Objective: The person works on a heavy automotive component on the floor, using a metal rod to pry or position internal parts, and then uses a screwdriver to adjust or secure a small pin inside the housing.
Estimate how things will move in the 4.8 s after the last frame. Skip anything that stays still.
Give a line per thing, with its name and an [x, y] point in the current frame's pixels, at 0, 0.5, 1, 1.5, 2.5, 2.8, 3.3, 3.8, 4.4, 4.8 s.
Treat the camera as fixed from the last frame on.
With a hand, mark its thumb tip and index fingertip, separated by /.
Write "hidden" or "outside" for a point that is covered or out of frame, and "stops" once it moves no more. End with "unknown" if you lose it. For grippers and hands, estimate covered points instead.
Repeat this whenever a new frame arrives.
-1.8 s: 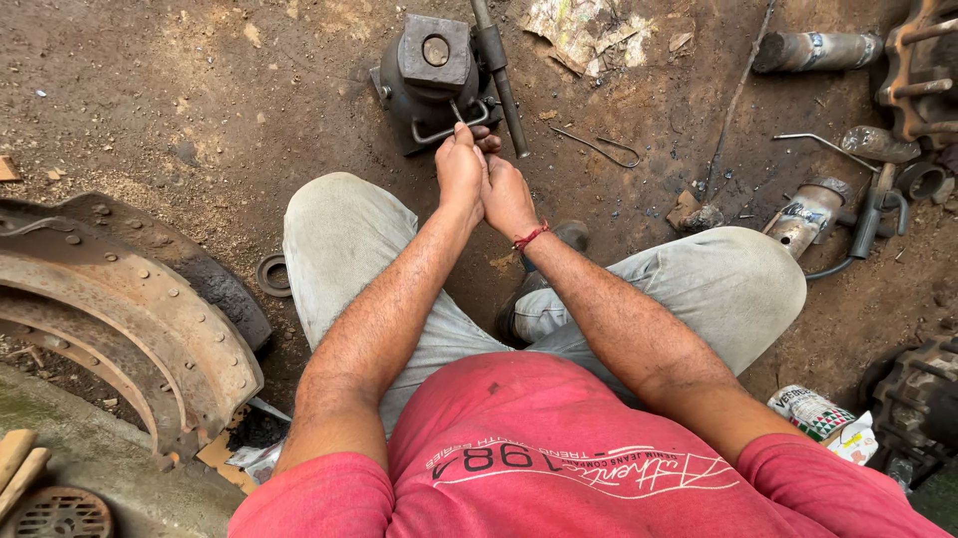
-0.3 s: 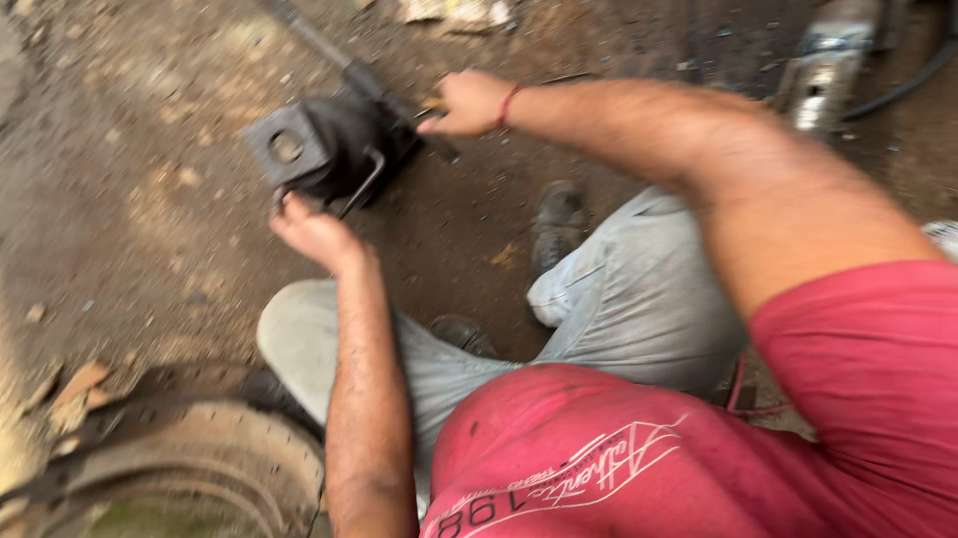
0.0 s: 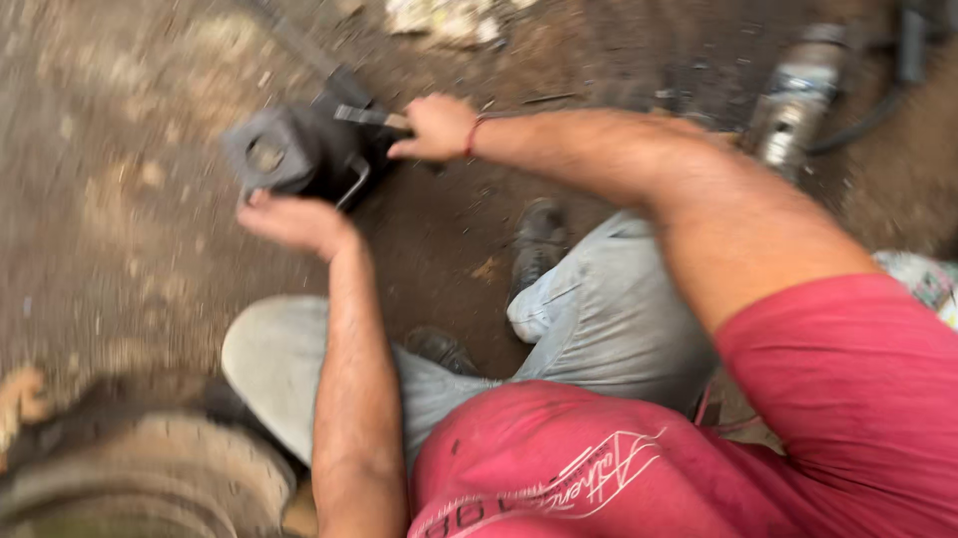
black hydraulic bottle jack: [307, 149] [313, 146] [323, 147] [313, 141] [316, 161] [323, 163] [318, 192] [343, 183] stops
straight metal rod: [341, 84] [393, 125] [529, 158] [518, 150] stops
blue-handled screwdriver: [398, 121] [440, 141] [606, 142] [403, 81] [416, 155] [412, 173] [424, 193] [393, 176] [386, 189] [386, 186]
left hand: [258, 193]/[261, 194] [261, 194]/[260, 185] [264, 188]/[261, 181] [247, 170]/[231, 152] [231, 148]/[218, 113] [197, 137]/[242, 123] [172, 129]/[233, 130] [323, 149]/[297, 134] [305, 135]/[304, 139] [303, 137]/[300, 140]
right hand: [395, 154]/[419, 129] [447, 177]/[468, 156] [581, 174]/[588, 155] [388, 81]/[398, 78] [389, 156]/[410, 145] [402, 183]/[413, 184] [408, 207]/[432, 207] [390, 181]/[397, 180] [383, 192]/[376, 194] [383, 190]/[379, 190]

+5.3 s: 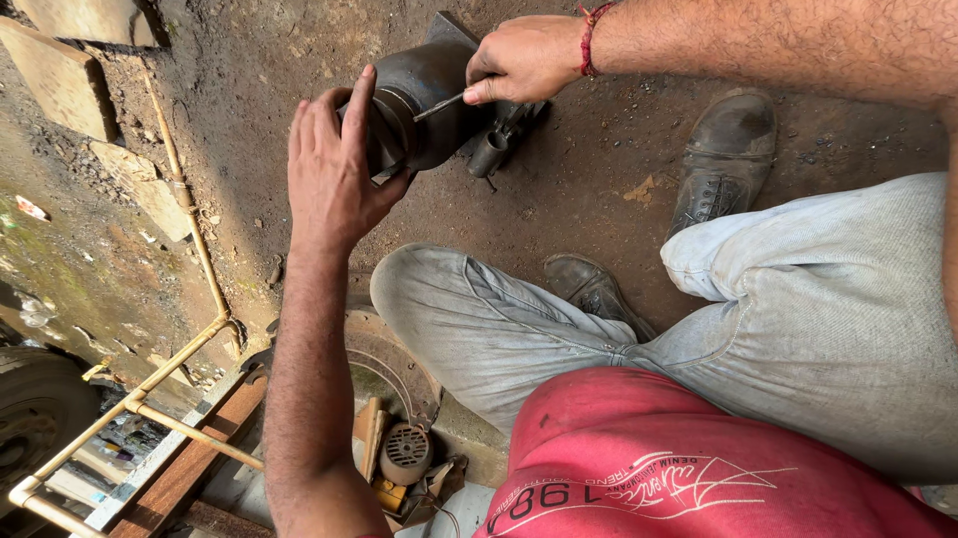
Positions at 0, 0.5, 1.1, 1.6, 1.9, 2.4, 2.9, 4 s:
black hydraulic bottle jack: [421, 108] [425, 107] [429, 111] [423, 118] [418, 120] [412, 109] [392, 120] [394, 134]
blue-handled screwdriver: [479, 90] [476, 91] [469, 79] [465, 70] [474, 97] [480, 106] [495, 82] [446, 25]
left hand: [402, 174]/[358, 68] [396, 158]/[367, 47] [413, 139]/[350, 63] [396, 103]/[353, 132] [380, 96]/[367, 130] [297, 129]/[346, 93] [277, 153]/[326, 109] [275, 154]/[330, 103]
right hand: [470, 101]/[477, 86] [467, 100]/[474, 85] [464, 86]/[474, 72] [461, 84]/[473, 71] [464, 107]/[477, 93] [455, 120]/[482, 111] [442, 124]/[472, 105] [416, 32]/[458, 25]

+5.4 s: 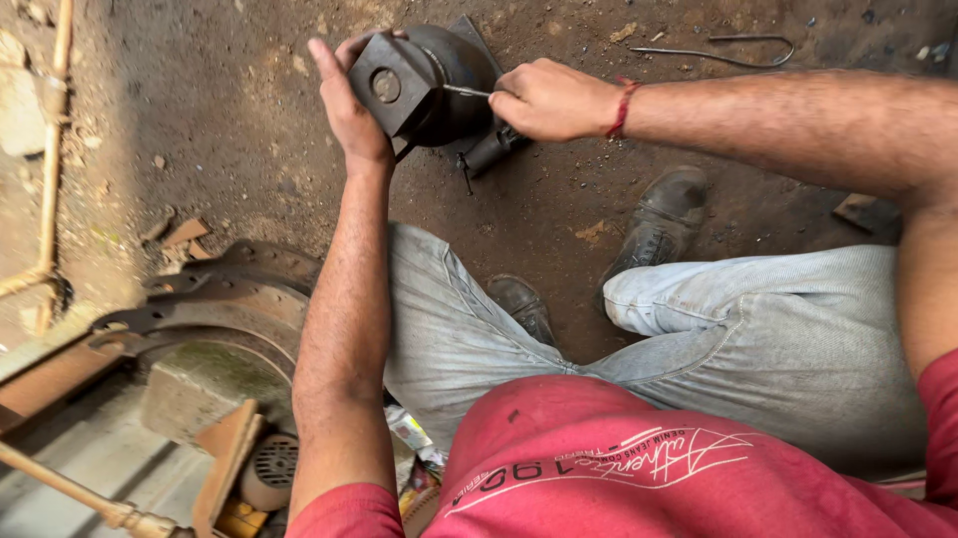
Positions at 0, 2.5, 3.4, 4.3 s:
black hydraulic bottle jack: [427, 87] [454, 80] [427, 75] [428, 83]
blue-handled screwdriver: [509, 99] [508, 193] [509, 181] [516, 185]
left hand: [317, 60]/[381, 39] [388, 34]/[399, 35] [328, 29]/[391, 2] [331, 37]/[390, 9]
right hand: [493, 100]/[520, 113] [469, 150]/[494, 173] [470, 136]/[494, 168] [471, 142]/[502, 173]

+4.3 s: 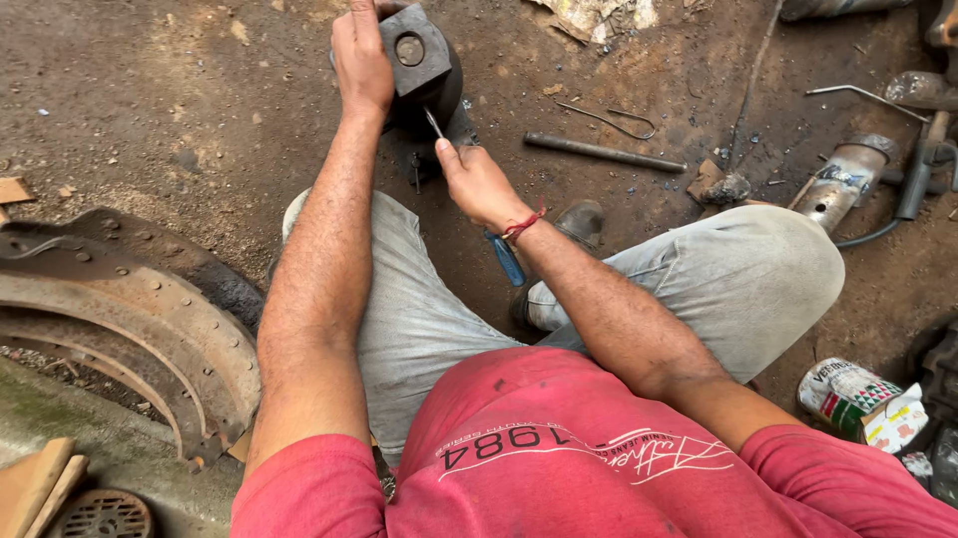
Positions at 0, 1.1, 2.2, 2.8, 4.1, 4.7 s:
black hydraulic bottle jack: [422, 78] [433, 86] [464, 78] [462, 73] [447, 79] [449, 73]
blue-handled screwdriver: [472, 191] [472, 195] [489, 195] [486, 192] [477, 180] [480, 174]
left hand: outside/[402, 5] [371, 8]/[384, 55] outside/[442, 7] outside/[439, 3] outside/[420, 19] outside/[426, 10]
right hand: [445, 142]/[457, 180] [449, 151]/[459, 181] [467, 140]/[470, 173] [464, 141]/[469, 176] [457, 141]/[466, 168] [467, 134]/[468, 164]

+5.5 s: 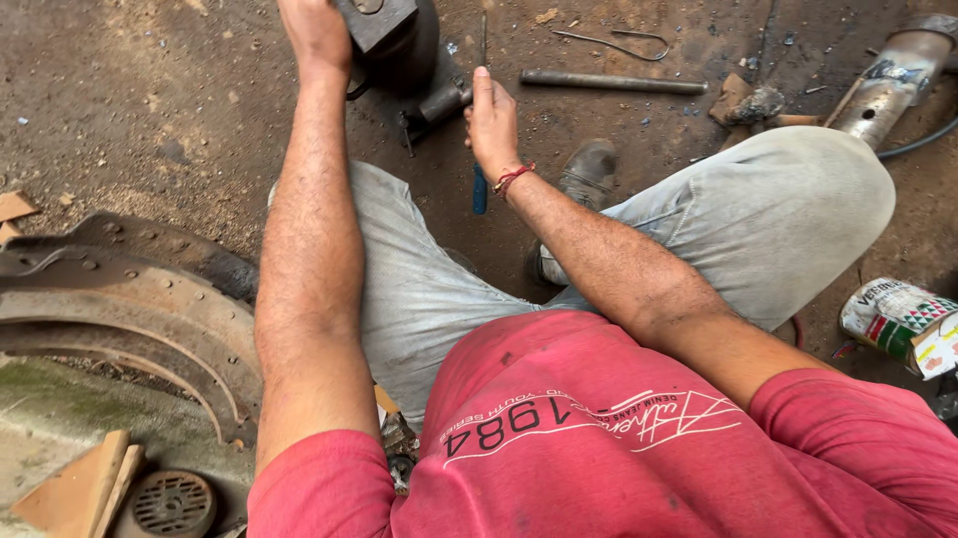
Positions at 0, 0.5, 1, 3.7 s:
blue-handled screwdriver: [482, 117] [484, 121] [478, 138] [482, 136]
right hand: [482, 70]/[469, 100] [488, 75]/[474, 106] [477, 93]/[467, 121] [459, 107]/[474, 127]

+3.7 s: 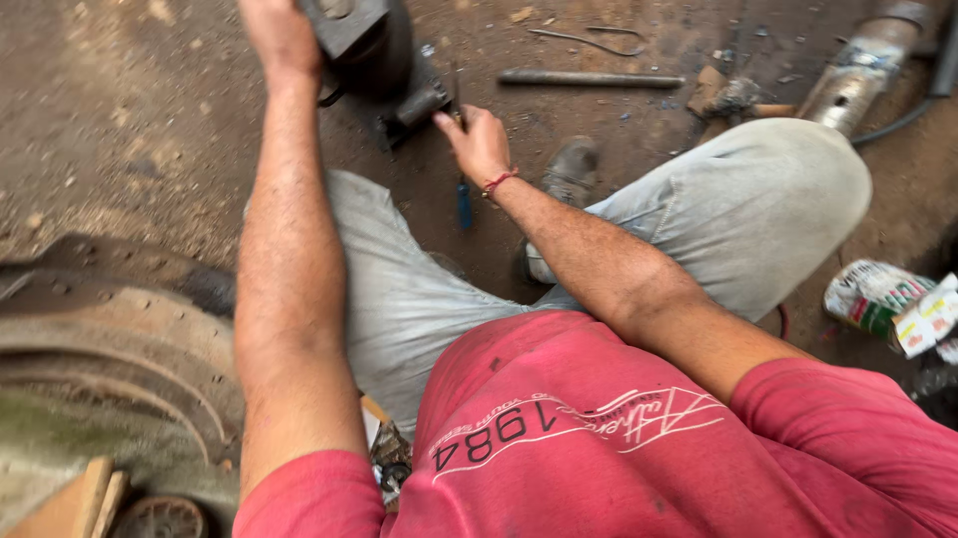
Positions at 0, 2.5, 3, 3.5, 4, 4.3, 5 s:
blue-handled screwdriver: [460, 143] [647, 25] stops
right hand: [434, 115]/[452, 134] [430, 209]/[445, 199] [494, 259]/[508, 229] [504, 196]/[511, 187] [502, 199]/[507, 179] [498, 211]/[503, 182] [501, 202]/[507, 177]

